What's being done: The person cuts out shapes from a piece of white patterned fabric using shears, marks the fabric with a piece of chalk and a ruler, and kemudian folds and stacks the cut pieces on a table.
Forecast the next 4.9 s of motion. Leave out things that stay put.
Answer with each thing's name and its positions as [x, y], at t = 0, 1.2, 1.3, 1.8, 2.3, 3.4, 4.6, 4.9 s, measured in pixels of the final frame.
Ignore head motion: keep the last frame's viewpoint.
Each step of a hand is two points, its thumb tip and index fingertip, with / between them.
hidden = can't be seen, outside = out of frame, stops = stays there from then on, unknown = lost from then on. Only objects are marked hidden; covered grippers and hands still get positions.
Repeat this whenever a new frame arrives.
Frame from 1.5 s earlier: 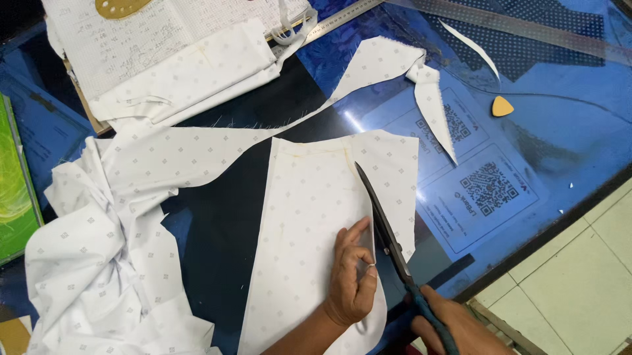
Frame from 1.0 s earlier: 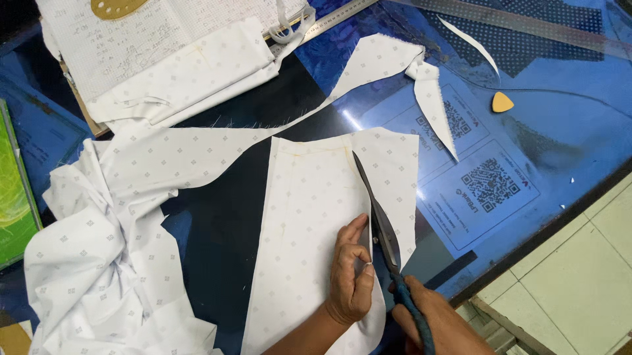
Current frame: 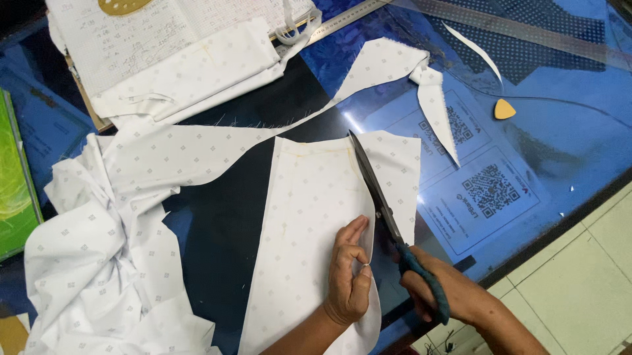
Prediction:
large shears with teal handles: [389, 219] [426, 99] [427, 98] [429, 98] [429, 98] [434, 99] [524, 193] [497, 201]
white patterned fabric sleeve piece: [311, 247] [326, 253] [326, 253] [326, 253] [325, 252] [325, 264] [335, 271] [338, 277]
white patterned fabric offcut: [397, 177] [397, 177] [397, 177] [403, 164] [379, 132] stops
left hand: [364, 265]/[367, 262] [384, 265]/[377, 258] [368, 291]/[360, 282] outside outside [357, 252]/[350, 241] [457, 227]/[445, 219] [456, 230]/[453, 224]
right hand: [401, 278]/[405, 278] [455, 154]/[456, 116] [463, 155]/[458, 116] [392, 175]/[388, 139] [342, 141]/[334, 116] [478, 161]/[469, 121] [580, 191]/[558, 188] [543, 209]/[526, 204]

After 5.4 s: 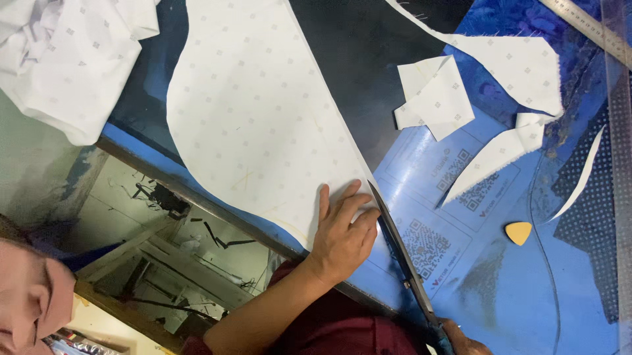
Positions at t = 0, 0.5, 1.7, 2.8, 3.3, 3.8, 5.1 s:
large shears with teal handles: [413, 281] [411, 266] [397, 229] [402, 219] [400, 218] [388, 209] [358, 147]
white patterned fabric sleeve piece: [265, 116] [264, 116] [257, 115] [257, 107] stops
left hand: [369, 216]/[376, 214] [371, 216]/[378, 218] [366, 213]/[372, 217] [346, 195]/[350, 185] [381, 243]/[384, 186] [377, 241]/[383, 189] [378, 240]/[384, 195]
right hand: [438, 337]/[430, 322] [431, 340]/[428, 305] [414, 301]/[415, 290] [431, 288]/[418, 283] [423, 291]/[416, 270] [406, 276]/[405, 259] [375, 214]/[386, 225]

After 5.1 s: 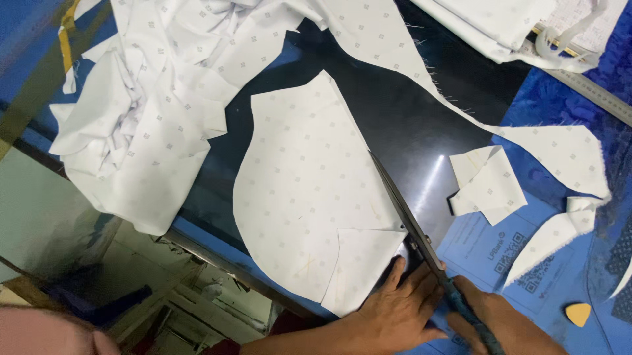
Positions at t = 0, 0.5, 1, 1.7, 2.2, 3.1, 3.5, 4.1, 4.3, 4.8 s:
large shears with teal handles: [421, 241] [410, 219] [397, 198] [384, 176] [373, 160] [402, 164] [530, 214] [533, 176] [543, 159] [546, 165]
white patterned fabric sleeve piece: [314, 197] [314, 197] [314, 197] [314, 197] [314, 197] [314, 197] [317, 203] [335, 215] [358, 227] [358, 227]
left hand: [447, 336]/[445, 283] [445, 335]/[441, 283] [442, 333]/[447, 287] [443, 308]/[443, 283] [442, 306]/[442, 283] [426, 338]/[443, 326] [354, 254]/[342, 250] [425, 281]/[416, 274] [481, 318]/[486, 294] [366, 235]/[368, 225]
right hand: [443, 309]/[455, 320] [439, 289]/[442, 296] [422, 267]/[413, 258] [406, 239]/[399, 235] [395, 222]/[389, 220] [420, 224]/[417, 217] [500, 259]/[536, 252] [530, 233]/[546, 207] [542, 220]/[555, 192] [571, 306]/[602, 300]

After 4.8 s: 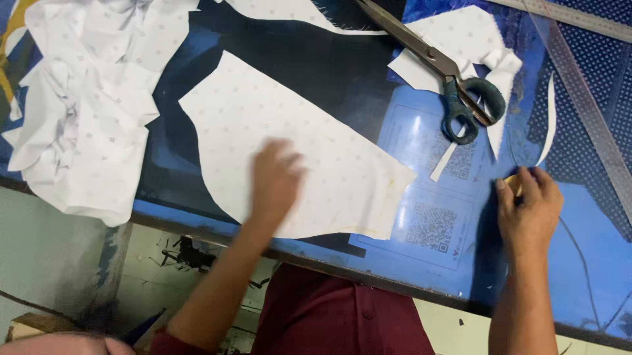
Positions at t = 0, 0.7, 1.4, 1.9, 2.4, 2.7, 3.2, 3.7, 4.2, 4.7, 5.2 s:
yellow triangular tailor's chalk: [513, 184] [614, 162] [614, 229] [391, 328] [377, 337] [421, 297] [422, 229] [391, 218] [411, 174] [398, 237] [347, 315]
clear plastic ruler with red markings: [585, 113] [618, 142] [565, 161] [388, 207] [387, 222] [381, 241] [383, 238] [376, 234] [375, 240] [375, 249] [375, 220]
left hand: [305, 170]/[305, 161] [342, 185]/[332, 147] [379, 213]/[386, 180] [371, 204]/[385, 171] [375, 220]/[389, 185] [376, 222]/[389, 186] [378, 223]/[390, 187] [372, 219]/[400, 192] [379, 224]/[388, 194] [378, 223]/[388, 194] [371, 219]/[394, 182]
right hand: [501, 181]/[523, 166] [602, 163]/[606, 167] [616, 220]/[602, 234] [394, 324]/[386, 323] [376, 329]/[371, 327] [419, 293]/[420, 289] [426, 226]/[424, 226] [393, 210]/[393, 209] [414, 176]/[422, 173] [403, 238]/[403, 231] [352, 313]/[347, 307]

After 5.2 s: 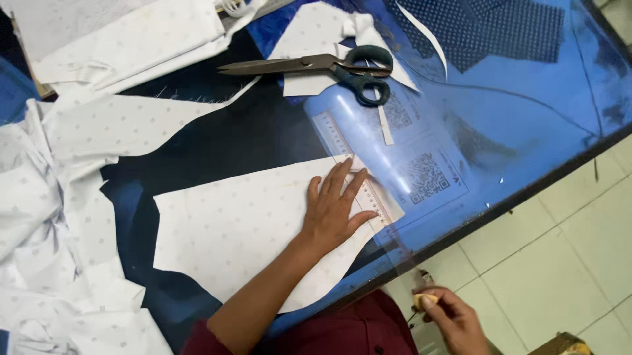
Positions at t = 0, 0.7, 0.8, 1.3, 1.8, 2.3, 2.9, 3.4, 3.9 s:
yellow triangular tailor's chalk: [425, 301] [426, 284] [424, 279] [380, 209] [383, 175] [386, 164] hidden hidden hidden
clear plastic ruler with red markings: [375, 212] [382, 187] [379, 193] [325, 223] [343, 191] [346, 187] [343, 188] [338, 189] [335, 189]
left hand: [372, 214]/[361, 173] [182, 227]/[164, 229] [178, 229]/[164, 234] [294, 244]/[269, 221] [313, 208]/[280, 202] [317, 202]/[279, 200] [320, 196]/[292, 198] [320, 196]/[291, 197] [318, 196]/[282, 191]
right hand: [426, 296]/[418, 294] [427, 284]/[422, 280] [424, 279]/[417, 276] [377, 214]/[378, 214] [377, 175]/[379, 176] [383, 163]/[385, 164] [327, 168]/[331, 156] [333, 172]/[338, 166] [341, 179]/[333, 185]

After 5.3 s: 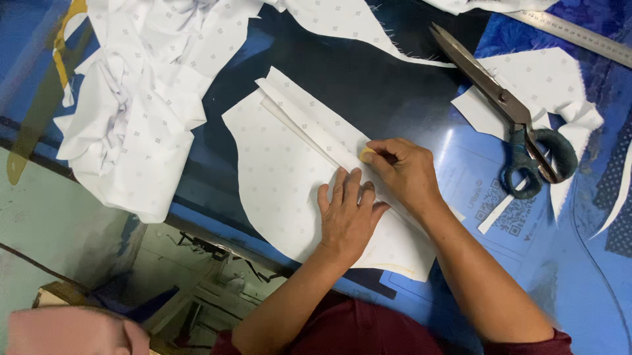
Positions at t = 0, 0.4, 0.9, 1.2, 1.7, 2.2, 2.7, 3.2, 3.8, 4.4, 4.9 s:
white patterned fabric sleeve piece: [326, 179] [327, 179] [329, 183] [329, 183] [332, 188] [332, 188] [332, 188] [332, 188] [310, 170] [296, 158] [295, 156]
yellow triangular tailor's chalk: [366, 154] [432, 205] [438, 201] [396, 175] [474, 204] [470, 205] hidden hidden hidden hidden [312, 202]
clear plastic ruler with red markings: [403, 215] [402, 219] [412, 225] [412, 222] [410, 212] [418, 221] [405, 215] [545, 141] [533, 140] [504, 125] [504, 125]
left hand: [388, 203]/[369, 184] [388, 204]/[369, 184] [388, 206]/[370, 185] [389, 205]/[371, 185] [391, 204]/[374, 172] [390, 206]/[372, 181] [399, 246]/[373, 198] [455, 347]/[469, 324] [372, 218]/[381, 219] [288, 163]/[274, 148] [285, 172]/[269, 145]
right hand: [367, 155]/[366, 146] [430, 206]/[429, 196] [434, 203]/[431, 193] [396, 178]/[393, 169] [475, 207]/[479, 196] [472, 204]/[471, 199] [479, 241]/[478, 245] [594, 259]/[594, 260] [538, 258]/[531, 261] [331, 214]/[337, 210] [307, 206]/[316, 204]

